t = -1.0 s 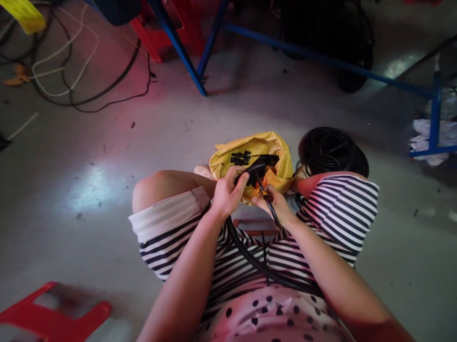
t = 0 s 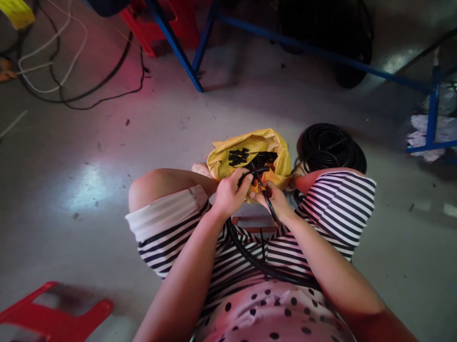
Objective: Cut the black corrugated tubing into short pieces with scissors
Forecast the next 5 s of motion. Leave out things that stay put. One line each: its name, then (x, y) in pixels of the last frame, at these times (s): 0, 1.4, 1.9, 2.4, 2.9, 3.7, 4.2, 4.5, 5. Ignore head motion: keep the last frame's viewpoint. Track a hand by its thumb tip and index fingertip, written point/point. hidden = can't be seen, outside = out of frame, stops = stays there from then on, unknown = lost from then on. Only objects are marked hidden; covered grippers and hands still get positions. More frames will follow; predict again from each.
black-handled scissors: (266, 196) (266, 197) (266, 198) (265, 191) (280, 179) (268, 196) stops
long black corrugated tubing: (246, 254) (242, 259) (239, 261) (239, 260) (241, 252) (248, 252) (248, 252) (249, 253) (248, 257)
left hand: (251, 177)/(251, 178) (251, 185)/(253, 184) (254, 189)/(254, 191) (252, 185)/(252, 188) (251, 183)/(250, 187) (248, 177)/(248, 178) (250, 178)/(250, 178) (251, 180)/(252, 179) (254, 188)/(257, 186)
right hand: (253, 197)/(261, 194) (249, 197)/(266, 200) (250, 199)/(260, 194) (252, 191)/(267, 195) (266, 174)/(274, 181) (252, 197)/(263, 196) (252, 197)/(263, 195) (252, 197)/(261, 195) (252, 200)/(258, 191)

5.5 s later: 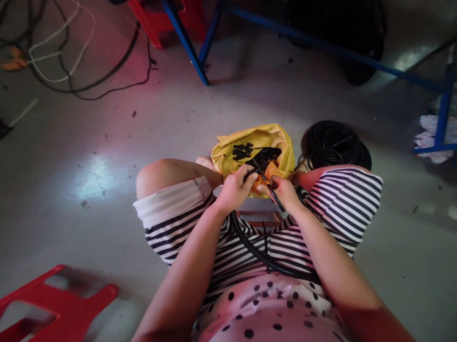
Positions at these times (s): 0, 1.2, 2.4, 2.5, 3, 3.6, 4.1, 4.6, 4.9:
left hand: (255, 174)/(255, 174) (247, 172)/(246, 179) (250, 173)/(247, 182) (250, 173)/(247, 182) (257, 179)/(256, 185) (255, 175)/(251, 182) (258, 181)/(255, 187) (256, 175)/(251, 185) (253, 176)/(247, 184)

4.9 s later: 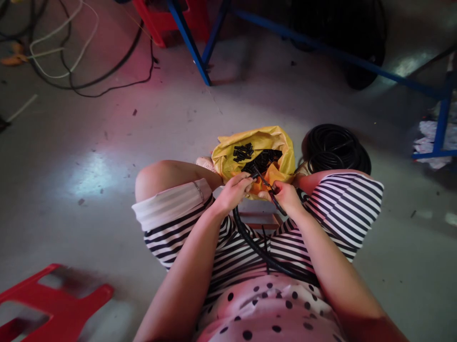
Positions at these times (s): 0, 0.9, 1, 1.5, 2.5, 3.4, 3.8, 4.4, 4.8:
right hand: (258, 193)/(275, 196) (255, 199)/(268, 196) (255, 200)/(267, 196) (258, 197)/(269, 195) (257, 196)/(261, 189) (258, 194)/(262, 190) (258, 194)/(263, 191) (258, 195)/(265, 193) (258, 194)/(266, 193)

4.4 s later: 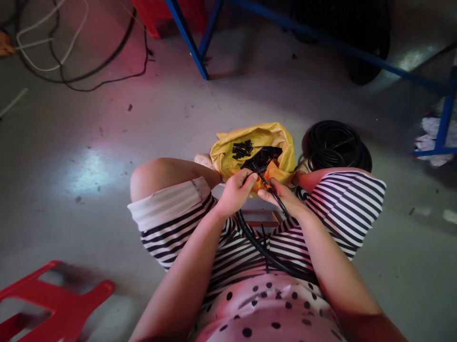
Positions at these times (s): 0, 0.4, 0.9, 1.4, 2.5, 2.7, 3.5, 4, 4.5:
left hand: (257, 175)/(252, 185) (257, 174)/(252, 184) (255, 174)/(248, 185) (258, 180)/(249, 189) (259, 182)/(250, 191) (262, 185)/(254, 193) (260, 179)/(252, 186) (256, 176)/(251, 180) unknown
right hand: (257, 193)/(265, 191) (258, 193)/(265, 191) (257, 196)/(271, 195) (258, 199)/(272, 197) (258, 200)/(274, 197) (259, 201)/(269, 196) (258, 196)/(276, 193) (259, 190)/(277, 190) (259, 190)/(272, 193)

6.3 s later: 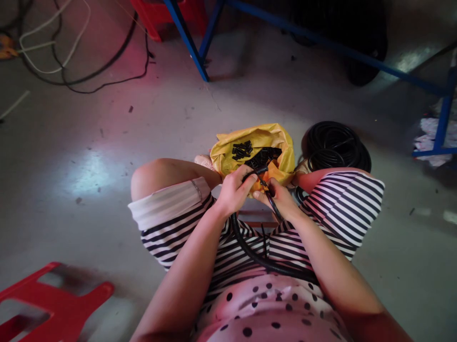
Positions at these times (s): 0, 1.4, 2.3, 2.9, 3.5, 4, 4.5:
left hand: (254, 175)/(252, 180) (259, 184)/(256, 189) (261, 186)/(255, 192) (261, 181)/(257, 180) (255, 177)/(253, 182) (252, 173)/(249, 176) (252, 178)/(251, 180)
right hand: (253, 195)/(265, 192) (255, 198)/(265, 193) (256, 199)/(265, 191) (258, 190)/(274, 189) (259, 188)/(276, 189) (260, 189)/(273, 188) (254, 194)/(264, 191)

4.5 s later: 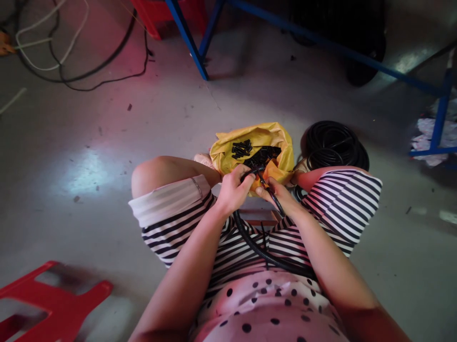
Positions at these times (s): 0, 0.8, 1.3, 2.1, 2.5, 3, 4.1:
black-handled scissors: (269, 191) (268, 191) (268, 191) (269, 189) (269, 193) (269, 193) (274, 180)
left hand: (251, 176)/(251, 178) (251, 176)/(250, 178) (254, 178)/(251, 182) (256, 175)/(250, 185) (259, 184)/(253, 191) (256, 184)/(251, 190) (261, 186)/(260, 190)
right hand: (254, 192)/(263, 190) (253, 192)/(263, 190) (253, 193)/(263, 189) (254, 191)/(272, 192) (254, 196)/(262, 186) (254, 197)/(267, 192) (260, 182)/(272, 185)

